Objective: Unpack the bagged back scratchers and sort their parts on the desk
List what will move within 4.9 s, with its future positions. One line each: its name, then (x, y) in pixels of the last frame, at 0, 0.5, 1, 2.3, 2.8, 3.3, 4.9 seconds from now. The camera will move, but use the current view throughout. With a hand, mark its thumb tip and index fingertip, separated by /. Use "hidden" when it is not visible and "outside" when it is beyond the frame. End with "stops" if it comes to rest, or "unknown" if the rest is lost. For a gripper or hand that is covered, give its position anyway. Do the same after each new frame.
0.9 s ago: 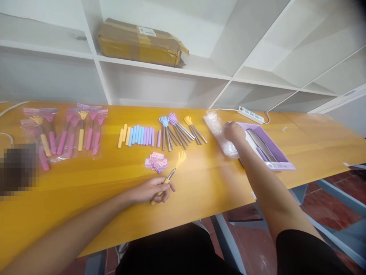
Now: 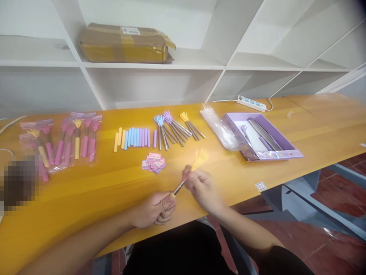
yellow claw scratcher with metal shaft: (188, 176) (197, 167) (190, 167) hidden (193, 129) (205, 135) (205, 135)
yellow handle grip: (167, 201) (168, 200) (172, 199) (181, 223) (149, 171) (95, 139) hidden
yellow claw scratcher with metal shaft: (78, 128) (78, 128) (78, 128) (78, 128) (78, 128) (78, 128) (90, 130)
yellow handle grip: (77, 148) (77, 148) (77, 148) (77, 148) (77, 148) (77, 148) (78, 171)
clear plastic bag: (78, 138) (78, 138) (78, 138) (78, 138) (78, 138) (78, 138) (84, 148)
pink paper label: (78, 115) (78, 115) (78, 115) (78, 115) (78, 115) (78, 115) (98, 108)
left hand: (174, 197)/(167, 210) (174, 194)/(166, 207) (176, 194)/(170, 208) (182, 222)/(172, 235) (151, 167)/(153, 176) (100, 139)/(101, 142) (94, 141)/(93, 132)
right hand: (188, 173)/(185, 183) (192, 169)/(187, 173) (179, 183)/(176, 192) unknown

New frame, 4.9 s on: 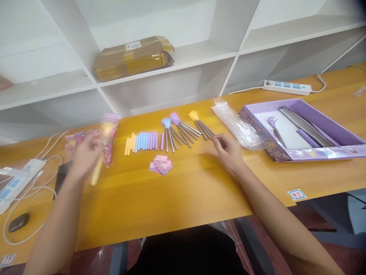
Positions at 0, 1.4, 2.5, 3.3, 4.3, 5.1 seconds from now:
yellow claw scratcher with metal shaft: (105, 137) (165, 188) (166, 190) (162, 198) (179, 177) (188, 182)
yellow handle grip: (97, 171) (148, 225) (143, 220) (138, 222) (166, 196) (170, 195)
clear plastic bag: (101, 153) (155, 209) (154, 205) (151, 208) (196, 151) (237, 114)
pink paper label: (112, 118) (166, 166) (174, 167) (169, 163) (170, 170) (170, 170)
left hand: (107, 147)/(106, 139) (175, 187)/(174, 185) (175, 191)/(179, 183) (175, 199)/(181, 188) (174, 201)/(181, 202) (177, 203)/(181, 205)
right hand: (213, 140)/(211, 141) (172, 168)/(168, 166) (178, 162)/(179, 155) (163, 154)/(168, 157) (208, 148)/(211, 150) (242, 101)/(245, 108)

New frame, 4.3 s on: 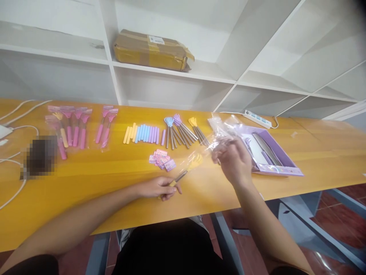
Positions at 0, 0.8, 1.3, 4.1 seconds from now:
yellow claw scratcher with metal shaft: (186, 169) (192, 175) (186, 165) (202, 128)
yellow handle grip: (169, 186) (171, 186) (171, 181) (156, 151)
clear plastic bag: (210, 147) (230, 128) (217, 126) hidden
left hand: (179, 191)/(180, 194) (179, 193)/(178, 197) (176, 180)/(176, 189) (158, 152)/(160, 152)
right hand: (224, 145)/(221, 148) (235, 118)/(237, 124) (212, 138)/(208, 134) (206, 125)/(203, 124)

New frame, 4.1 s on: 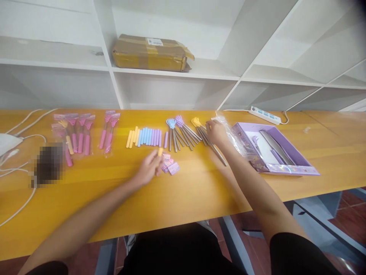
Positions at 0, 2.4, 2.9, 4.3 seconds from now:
yellow claw scratcher with metal shaft: (65, 128) hidden (182, 160) (178, 176)
yellow handle grip: (70, 145) hidden (173, 197) (155, 204)
clear plastic bag: (67, 137) hidden (177, 179) (168, 193)
pink paper label: (59, 117) hidden (177, 135) (180, 159)
right hand: (209, 125)/(206, 125) (230, 144)/(225, 144) (189, 145)/(183, 138) (189, 153)/(185, 155)

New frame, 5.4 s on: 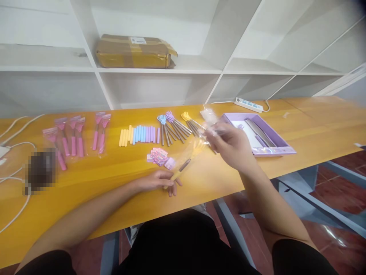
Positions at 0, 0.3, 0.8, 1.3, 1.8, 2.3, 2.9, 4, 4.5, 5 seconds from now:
yellow claw scratcher with metal shaft: (190, 157) (186, 166) (184, 163) (181, 160) (187, 162) (222, 184) (223, 183) (221, 148) (201, 105) (193, 119)
yellow handle grip: (173, 179) (168, 182) (169, 176) (169, 174) (172, 179) (194, 201) (194, 200) (184, 181) (180, 189) (180, 188)
clear plastic bag: (200, 141) (274, 114) (247, 107) (236, 114) (220, 124) hidden hidden hidden hidden hidden
left hand: (174, 183)/(180, 186) (176, 185)/(174, 192) (176, 178)/(173, 188) (174, 173)/(172, 185) (177, 176)/(176, 187) (198, 201)/(199, 214) (194, 201)/(184, 215) (185, 177)/(179, 194) (184, 191)/(178, 200) (181, 191)/(182, 202)
right hand: (211, 128)/(211, 137) (280, 103)/(270, 116) (250, 86)/(247, 90) unknown

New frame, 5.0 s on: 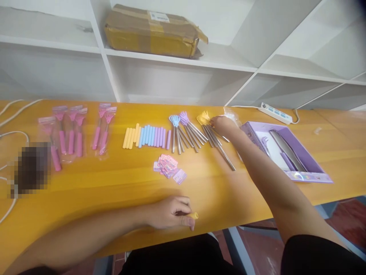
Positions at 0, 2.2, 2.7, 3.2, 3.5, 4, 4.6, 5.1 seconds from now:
yellow claw scratcher with metal shaft: (209, 122) (219, 128) stops
bagged pink back scratcher: (98, 128) hidden (186, 195) (171, 206) (164, 211) (164, 214) (163, 214) (164, 209)
pink paper label: (105, 106) hidden (222, 168) (191, 166) (183, 168) (182, 172) (185, 170) (190, 169)
right hand: (214, 125)/(212, 126) (220, 147)/(213, 145) (200, 167)/(190, 170) (197, 173)/(190, 165) (186, 174)/(186, 165) (187, 170)/(186, 169) (190, 165)/(191, 160) (200, 165)/(198, 166)

